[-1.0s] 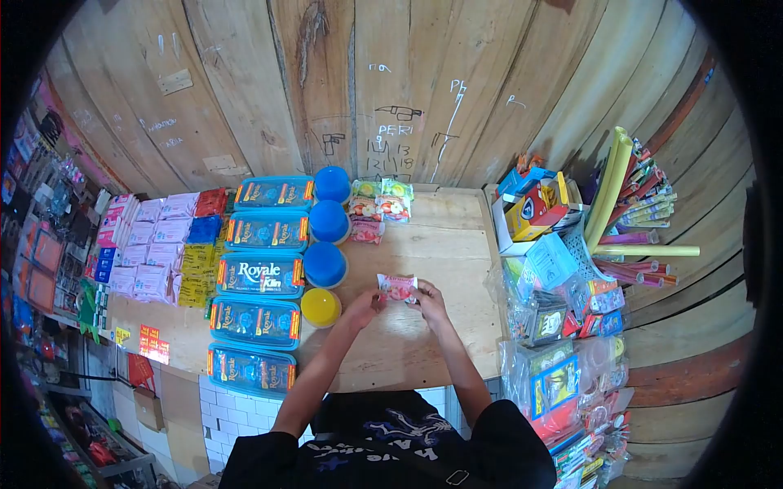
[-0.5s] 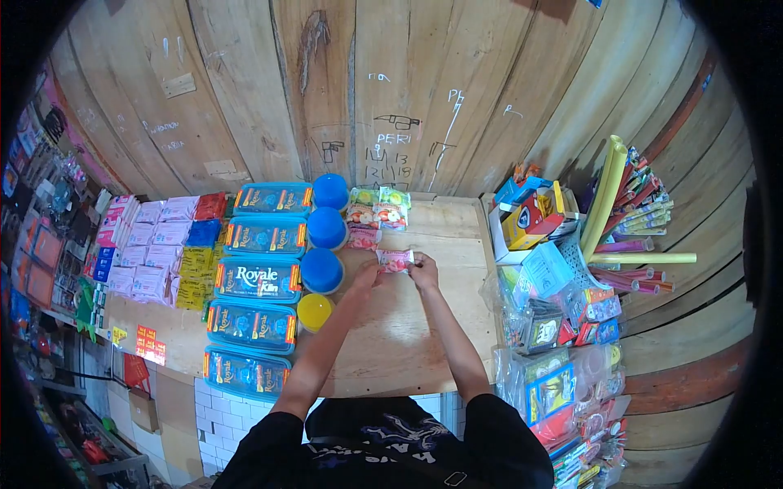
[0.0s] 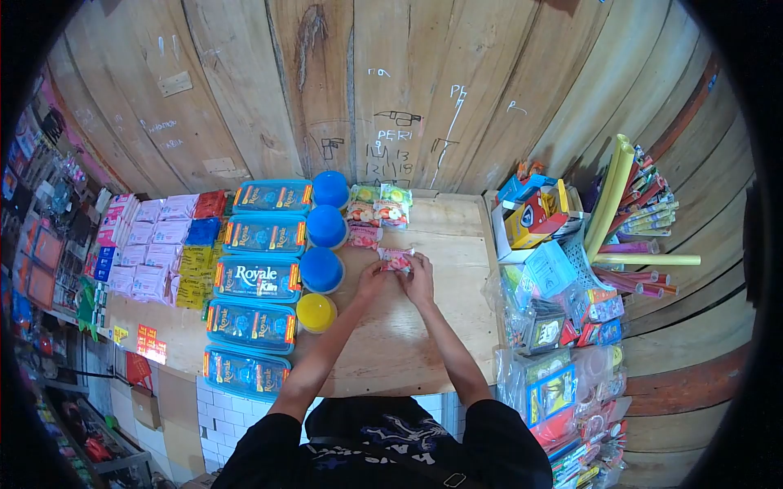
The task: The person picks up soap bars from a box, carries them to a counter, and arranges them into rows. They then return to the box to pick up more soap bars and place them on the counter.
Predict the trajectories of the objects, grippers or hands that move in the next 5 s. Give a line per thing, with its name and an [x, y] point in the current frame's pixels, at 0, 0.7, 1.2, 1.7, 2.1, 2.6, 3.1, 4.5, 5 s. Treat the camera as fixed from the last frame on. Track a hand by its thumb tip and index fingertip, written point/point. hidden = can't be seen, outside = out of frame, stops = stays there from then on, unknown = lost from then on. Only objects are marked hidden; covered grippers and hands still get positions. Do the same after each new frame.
pink wrapped soap bar: [395, 260] [394, 240] stops
left hand: [385, 277]/[387, 262] [386, 257]/[386, 241] [386, 264]/[384, 248] [384, 268]/[381, 248] [376, 268]/[373, 248] [374, 270]/[376, 251] [373, 322]/[375, 317] [337, 442]/[328, 433] [346, 457]/[338, 448]
right hand: [402, 273]/[408, 257] [401, 251]/[407, 236] [396, 252]/[394, 238] [394, 252]/[396, 239] [394, 256]/[397, 246] [393, 264]/[384, 250] [380, 326]/[381, 318] [367, 470]/[363, 476] outside

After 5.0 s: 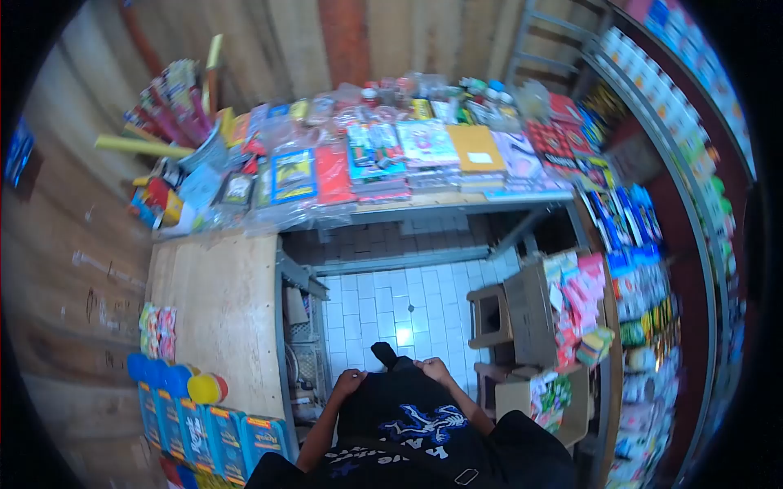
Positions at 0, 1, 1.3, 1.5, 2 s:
left hand: [367, 371]/[361, 379] [434, 428]/[423, 434] [457, 427]/[455, 431] [481, 432]/[479, 434] [523, 419]/[514, 419]
right hand: [415, 362]/[424, 374] [447, 463]/[440, 469] [476, 467]/[470, 472] [497, 467]/[490, 469] [548, 448]/[545, 450]

